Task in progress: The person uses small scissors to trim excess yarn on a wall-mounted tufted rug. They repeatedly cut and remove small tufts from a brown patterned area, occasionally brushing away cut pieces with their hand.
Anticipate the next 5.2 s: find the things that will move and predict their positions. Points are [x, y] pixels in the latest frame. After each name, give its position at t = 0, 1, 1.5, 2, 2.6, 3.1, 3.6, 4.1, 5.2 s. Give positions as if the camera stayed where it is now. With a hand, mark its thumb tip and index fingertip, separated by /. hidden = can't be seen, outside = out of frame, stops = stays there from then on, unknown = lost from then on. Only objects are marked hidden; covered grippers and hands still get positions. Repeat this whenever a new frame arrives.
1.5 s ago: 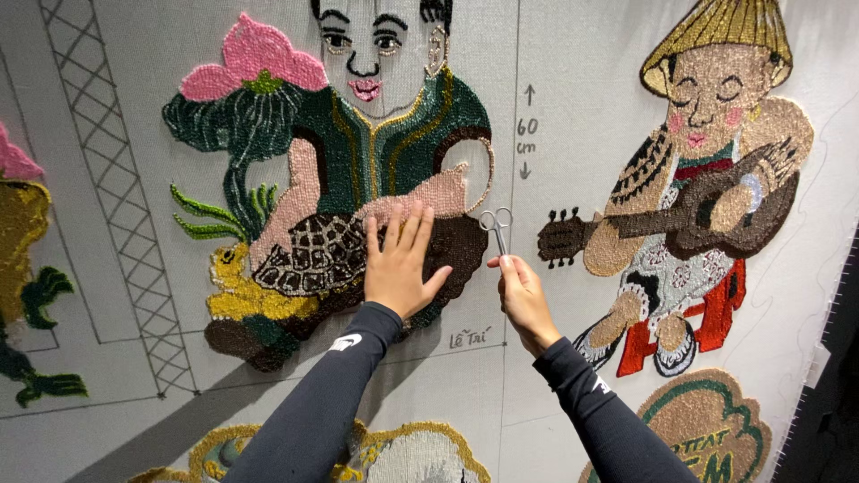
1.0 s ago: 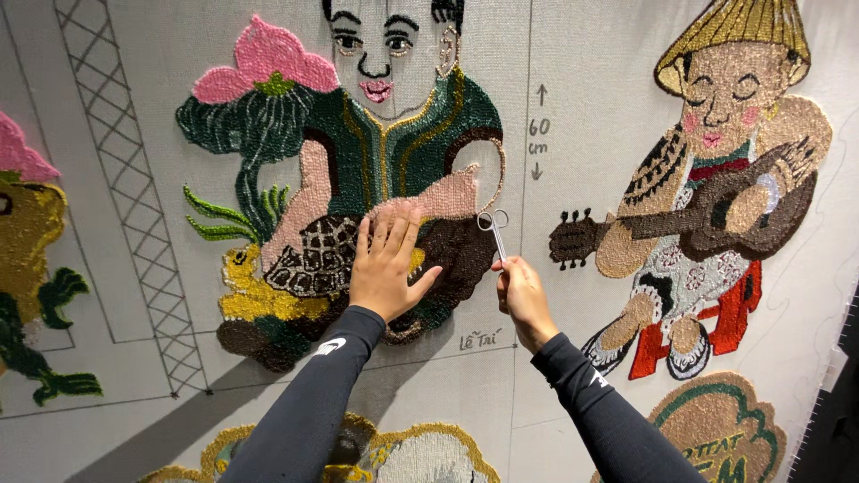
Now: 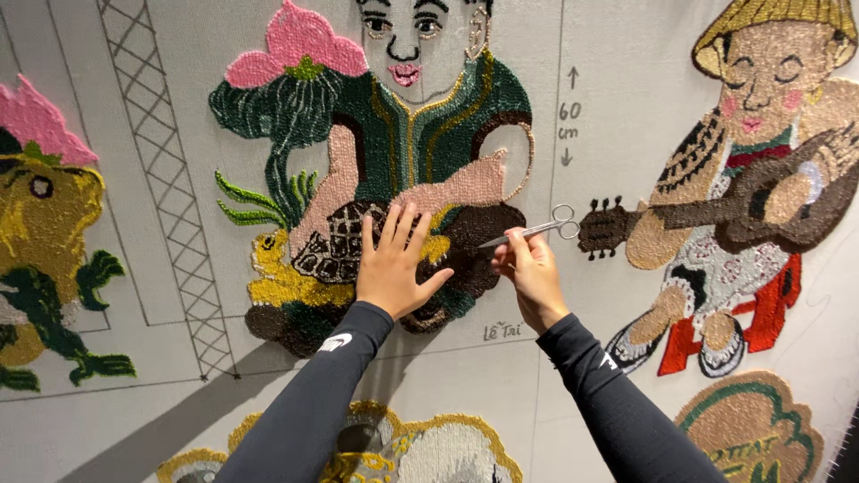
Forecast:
small silver scissors: [533, 231] [456, 207] [441, 213] [450, 211] [450, 213] [448, 214] [449, 213] [452, 215] [466, 213]
left hand: [449, 271]/[425, 213] [412, 243]/[391, 191] [414, 239]/[400, 190] stops
right hand: [515, 234]/[507, 236] [432, 206]/[432, 199] [421, 212]/[418, 201] [426, 208]/[428, 200] [426, 211]/[427, 203] [425, 212]/[426, 203] [427, 214]/[427, 202] [428, 213]/[428, 202] [443, 208]/[444, 201]

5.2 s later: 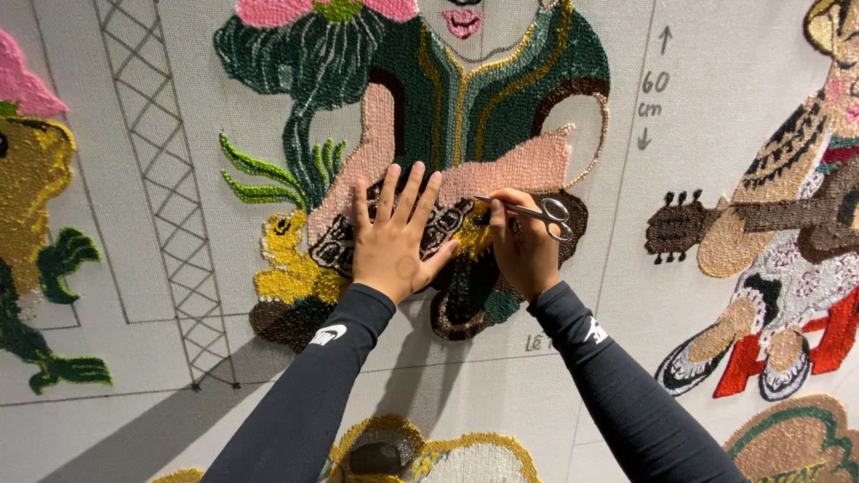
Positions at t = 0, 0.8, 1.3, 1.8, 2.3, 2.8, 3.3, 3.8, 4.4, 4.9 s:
small silver scissors: [525, 212] [519, 211] [529, 217] [537, 219] [532, 216] [530, 211] [522, 203] [546, 206] [554, 198] [538, 191]
left hand: [456, 244]/[436, 174] [455, 240]/[457, 181] [460, 249]/[463, 186] [457, 250]/[471, 191] [464, 260]/[476, 196] [466, 258]/[477, 195] [465, 256]/[472, 191] [466, 257]/[475, 191] [472, 250]/[473, 177] [470, 247]/[481, 180]
right hand: [496, 205]/[496, 196] [489, 205]/[490, 193] [499, 210]/[498, 199] [506, 208]/[505, 199] [503, 206]/[502, 194] [499, 200]/[497, 189] [493, 198]/[491, 188] [516, 195]/[510, 187] [524, 189]/[520, 181] [508, 183]/[509, 176]

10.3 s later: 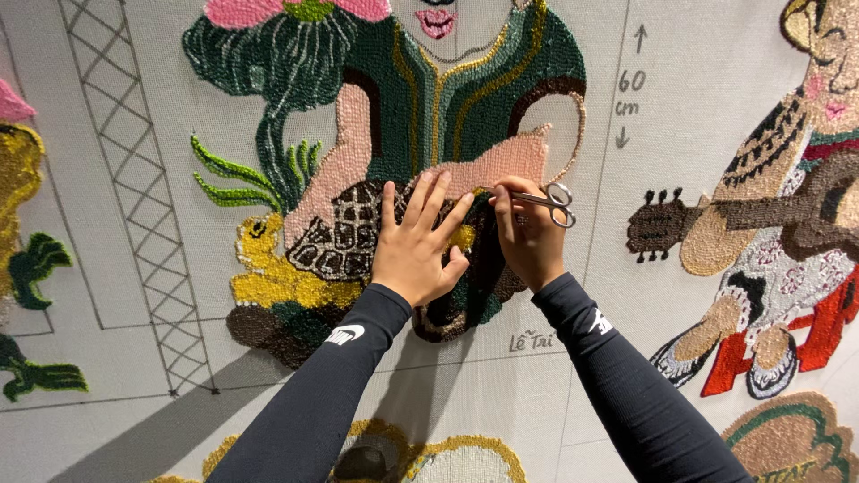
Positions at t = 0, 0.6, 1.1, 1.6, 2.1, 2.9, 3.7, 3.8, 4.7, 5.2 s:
small silver scissors: [532, 199] [531, 200] [526, 196] [531, 193] [550, 203] [550, 209] [594, 232] [597, 235] [589, 208] [579, 203]
left hand: [456, 251]/[469, 192] [455, 251]/[468, 192] [456, 249]/[468, 190] [457, 249]/[469, 190] [454, 249]/[468, 191] [458, 250]/[479, 195] [480, 255]/[474, 192] stops
right hand: [499, 191]/[498, 185] [499, 190]/[496, 183] [495, 189]/[496, 182] [499, 185]/[499, 177] [514, 193]/[511, 185] [518, 196]/[515, 188] [558, 219]/[555, 211] [560, 221]/[557, 215] [557, 194]/[554, 188] [545, 190]/[544, 182]

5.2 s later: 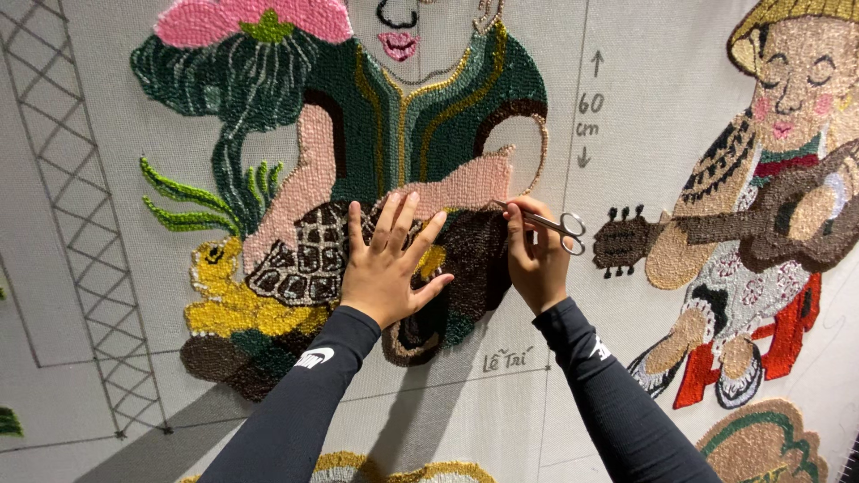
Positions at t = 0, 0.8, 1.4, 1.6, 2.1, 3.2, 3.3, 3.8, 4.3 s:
small silver scissors: [544, 221] [542, 217] [547, 220] [541, 218] [534, 203] [517, 181] [521, 190] [528, 228] [525, 241]
left hand: [449, 279]/[442, 215] [449, 277]/[439, 214] [449, 277]/[440, 212] [449, 276]/[440, 212] [450, 279]/[441, 213] [449, 279]/[441, 212] [450, 278]/[442, 213] [441, 302]/[423, 236] [344, 312]/[297, 254]
right hand: [510, 210]/[510, 202] [508, 208]/[507, 200] [510, 206]/[506, 200] [508, 205]/[508, 199] [500, 191]/[496, 184] [483, 174]/[479, 167] [485, 180]/[481, 173] [494, 217]/[486, 210] [503, 228]/[492, 227]

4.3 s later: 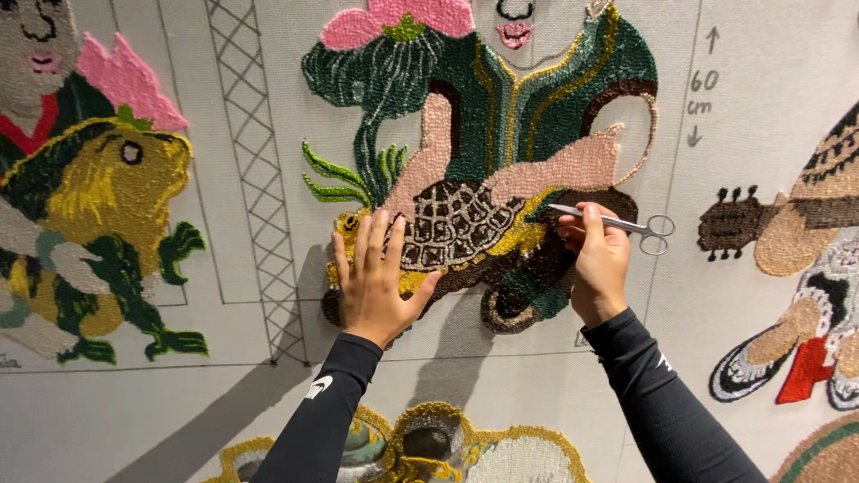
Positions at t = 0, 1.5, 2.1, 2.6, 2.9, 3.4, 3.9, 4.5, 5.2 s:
small silver scissors: [615, 223] [475, 197] [475, 196] [476, 201] [467, 203] stops
left hand: [436, 273]/[401, 220] [446, 250]/[424, 194] [447, 247]/[426, 193] [449, 256]/[432, 199] [451, 258]/[432, 198] [449, 257]/[433, 198] [445, 255]/[424, 199] stops
right hand: [592, 209]/[580, 207] [450, 199]/[448, 186] [450, 196]/[450, 184] [450, 200]/[448, 187] [444, 203]/[443, 190] stops

